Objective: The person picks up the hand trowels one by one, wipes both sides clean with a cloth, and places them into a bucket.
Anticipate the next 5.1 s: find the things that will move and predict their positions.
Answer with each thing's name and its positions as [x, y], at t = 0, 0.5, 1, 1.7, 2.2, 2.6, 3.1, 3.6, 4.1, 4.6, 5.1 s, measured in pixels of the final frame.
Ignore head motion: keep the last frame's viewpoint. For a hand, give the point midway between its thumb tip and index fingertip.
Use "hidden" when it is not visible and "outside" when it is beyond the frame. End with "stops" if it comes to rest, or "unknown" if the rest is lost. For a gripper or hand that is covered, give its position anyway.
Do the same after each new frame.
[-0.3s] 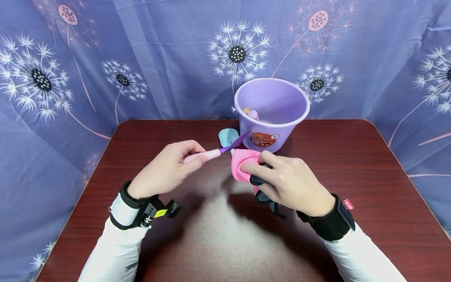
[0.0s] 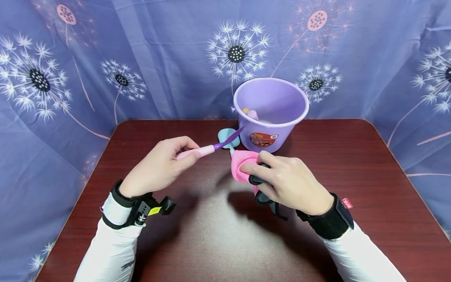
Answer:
purple trowel with pink handle: [215, 147] [215, 125] [229, 102] [259, 99] [274, 108] hidden hidden hidden hidden [263, 120] [263, 120]
left hand: [202, 156] [207, 135] [220, 108] [252, 101] [269, 105] [271, 111] [270, 116] [268, 116] [271, 118] [266, 108] [240, 96]

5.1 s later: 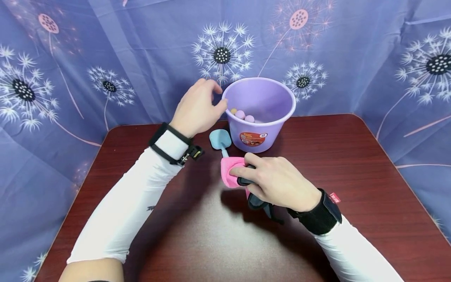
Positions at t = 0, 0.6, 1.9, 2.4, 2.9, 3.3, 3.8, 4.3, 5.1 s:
light blue trowel: [225, 153] [225, 153] [214, 151] [207, 146] [194, 137] [182, 125] [194, 122] [221, 134] [231, 147]
pink and black cloth: [237, 175] [251, 161] [253, 161] [252, 162] [252, 161] [250, 160] [250, 153] [249, 150] [256, 144]
left hand: [226, 97] [214, 139] [216, 160] [206, 152] [193, 143] [181, 134] [186, 134] [207, 146] [216, 158]
right hand: [245, 180] [257, 164] [260, 162] [258, 163] [258, 163] [258, 162] [260, 155] [257, 153] [262, 141]

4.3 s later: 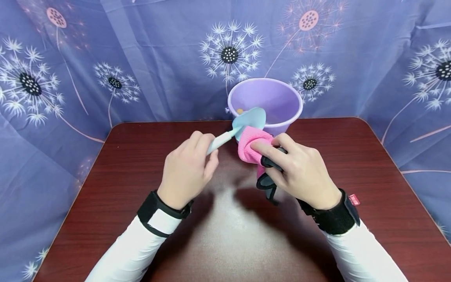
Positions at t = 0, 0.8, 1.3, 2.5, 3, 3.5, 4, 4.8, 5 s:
light blue trowel: [230, 135] [241, 148] [237, 144] stops
pink and black cloth: [256, 151] [265, 146] [275, 138] [265, 142] [257, 150] [266, 147] [276, 139] [265, 144] [262, 147]
left hand: [214, 146] [223, 159] [220, 157] [224, 158] [224, 157] [221, 156] [219, 155] [224, 156] [224, 155]
right hand: [265, 154] [271, 142] [283, 135] [268, 144] [263, 154] [272, 148] [282, 139] [269, 146] [267, 149]

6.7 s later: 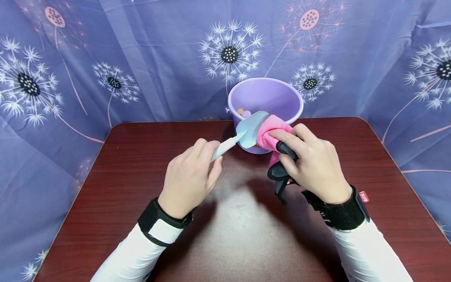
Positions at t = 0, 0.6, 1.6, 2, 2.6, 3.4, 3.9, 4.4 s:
pink and black cloth: [274, 140] [275, 139] [257, 153] [257, 150] [268, 141] [274, 138] [263, 144] [256, 153]
right hand: [280, 141] [279, 140] [262, 156] [263, 152] [276, 139] [280, 138] [267, 147] [262, 155]

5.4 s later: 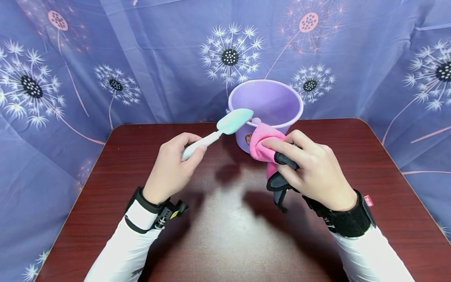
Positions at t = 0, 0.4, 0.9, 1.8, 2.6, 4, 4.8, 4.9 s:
light blue trowel: [217, 135] [222, 138] [229, 147] [229, 153] [228, 149] [227, 147] stops
pink and black cloth: [268, 149] [262, 152] [251, 159] [265, 144] [269, 141] [259, 150] [268, 142] [266, 143]
left hand: [207, 146] [210, 149] [212, 159] [212, 163] [211, 161] stops
right hand: [275, 151] [271, 155] [260, 162] [269, 144] [273, 142] [267, 153] [272, 142] [270, 144]

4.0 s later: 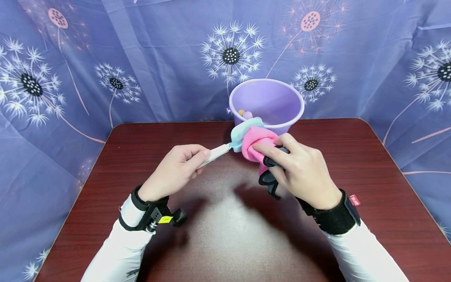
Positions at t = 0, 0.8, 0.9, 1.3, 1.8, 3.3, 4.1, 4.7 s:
pink and black cloth: [260, 150] [269, 141] [267, 143] [257, 150] [250, 159] [272, 140] [258, 152] [248, 165]
right hand: [268, 153] [273, 142] [271, 144] [263, 154] [257, 163] [280, 140] [262, 154] [254, 167]

